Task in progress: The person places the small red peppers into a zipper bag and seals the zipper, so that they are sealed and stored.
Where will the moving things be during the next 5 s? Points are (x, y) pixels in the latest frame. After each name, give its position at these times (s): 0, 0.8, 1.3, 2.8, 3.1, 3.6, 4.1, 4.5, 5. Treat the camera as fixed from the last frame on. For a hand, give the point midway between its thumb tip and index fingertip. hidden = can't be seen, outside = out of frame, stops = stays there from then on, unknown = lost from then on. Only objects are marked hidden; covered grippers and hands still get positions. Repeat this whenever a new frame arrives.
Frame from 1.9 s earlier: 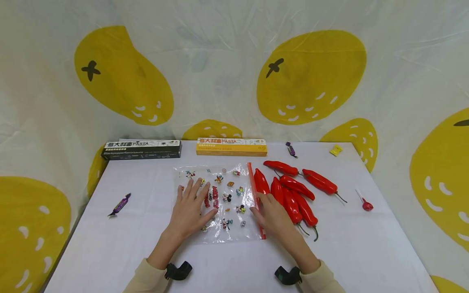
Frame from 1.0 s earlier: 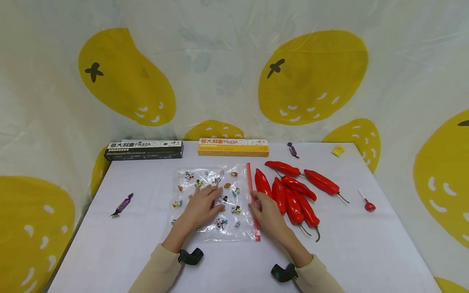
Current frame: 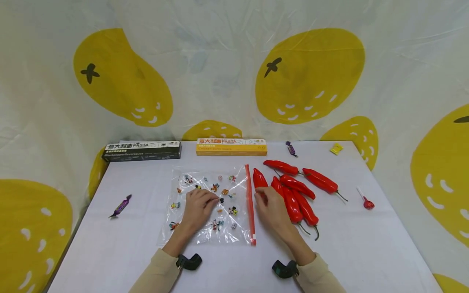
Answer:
small red pepper: (260, 180) (261, 185) (263, 184) (223, 204) stops
small red pepper: (277, 186) (277, 186) (277, 186) (277, 186) (274, 196) (266, 198) (268, 195) (247, 192) (229, 195)
left hand: (223, 201) (218, 195) stops
right hand: (259, 195) (271, 192) (279, 191) (266, 197) (279, 205) (278, 207) (286, 199) (266, 194) (249, 193)

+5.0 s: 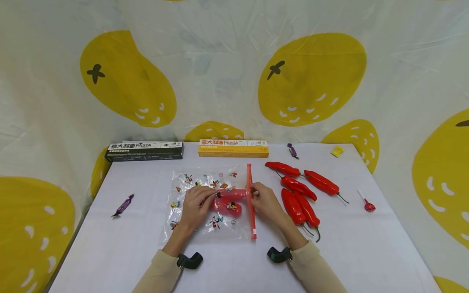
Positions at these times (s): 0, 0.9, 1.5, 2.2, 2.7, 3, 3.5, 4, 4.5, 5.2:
small red pepper: (232, 195) (227, 205) stops
small red pepper: (299, 187) (293, 184) (290, 174) (258, 181) (233, 191) (229, 192) (225, 201) stops
small red pepper: (283, 168) (283, 168) (283, 168) (283, 168) (283, 168) (283, 168) (282, 169) (283, 172) (276, 181) (242, 189)
right hand: (251, 193) (290, 182) (294, 169) (276, 180) (254, 190) (254, 189) (288, 172) (297, 177) (292, 184) (258, 192)

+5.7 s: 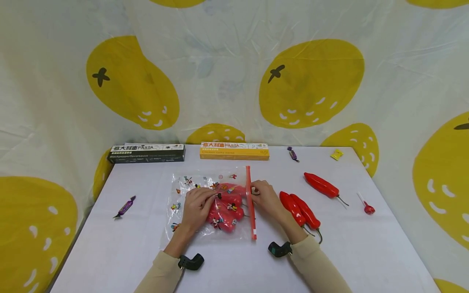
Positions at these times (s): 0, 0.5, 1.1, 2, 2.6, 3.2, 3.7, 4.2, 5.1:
small red pepper: (231, 189) (196, 183) stops
small red pepper: (322, 186) (322, 186) (320, 184) (309, 181) (274, 183) (244, 187) (231, 191) (225, 186) (225, 186)
right hand: (251, 192) (273, 185) (330, 182) (325, 186) (291, 184) (261, 189) (250, 193) (261, 191) (295, 213)

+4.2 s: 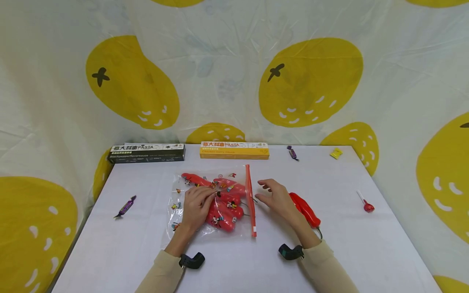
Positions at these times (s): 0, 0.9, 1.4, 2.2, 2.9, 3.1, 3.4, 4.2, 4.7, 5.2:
small red pepper: (291, 207) (290, 206) (282, 201) (239, 192) (233, 190) stops
small red pepper: (306, 210) (306, 210) (306, 210) (306, 210) (306, 210) (306, 210) (306, 210) (302, 208) (275, 201) (240, 200)
right hand: (261, 190) (296, 211) (292, 210) (255, 196) (254, 191) (267, 191) (288, 196) (315, 218) (293, 208) (259, 204)

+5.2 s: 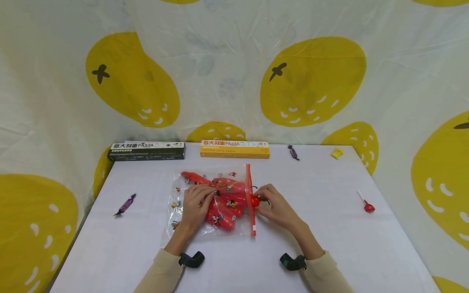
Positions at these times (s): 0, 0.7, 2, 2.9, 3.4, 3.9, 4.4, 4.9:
clear zipper bag with cartoon prints: (211, 203) (212, 203) (211, 204) (236, 191) (248, 194) (246, 195) stops
small red pepper: (240, 199) (231, 198) (229, 198) hidden hidden hidden hidden hidden
left hand: (219, 192) (220, 192) (258, 238) (236, 206) (203, 171) (207, 172) (206, 175) (204, 177)
right hand: (259, 203) (256, 191) (258, 173) (284, 168) (308, 161) (265, 161) (210, 171) (211, 176)

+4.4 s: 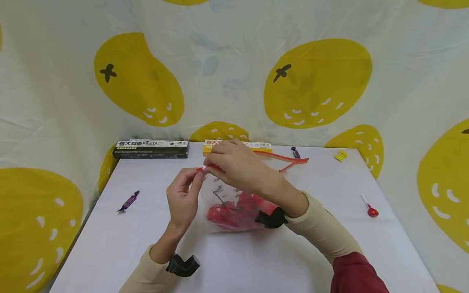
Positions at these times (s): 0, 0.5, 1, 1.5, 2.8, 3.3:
clear zipper bag with cartoon prints: (244, 198) (245, 197) (248, 200) (246, 203) (234, 192) (244, 174)
left hand: (207, 173) (204, 175) (212, 177) (213, 181) (184, 158) (203, 181)
right hand: (210, 170) (211, 174) (224, 179) (219, 184) (292, 165) (298, 183)

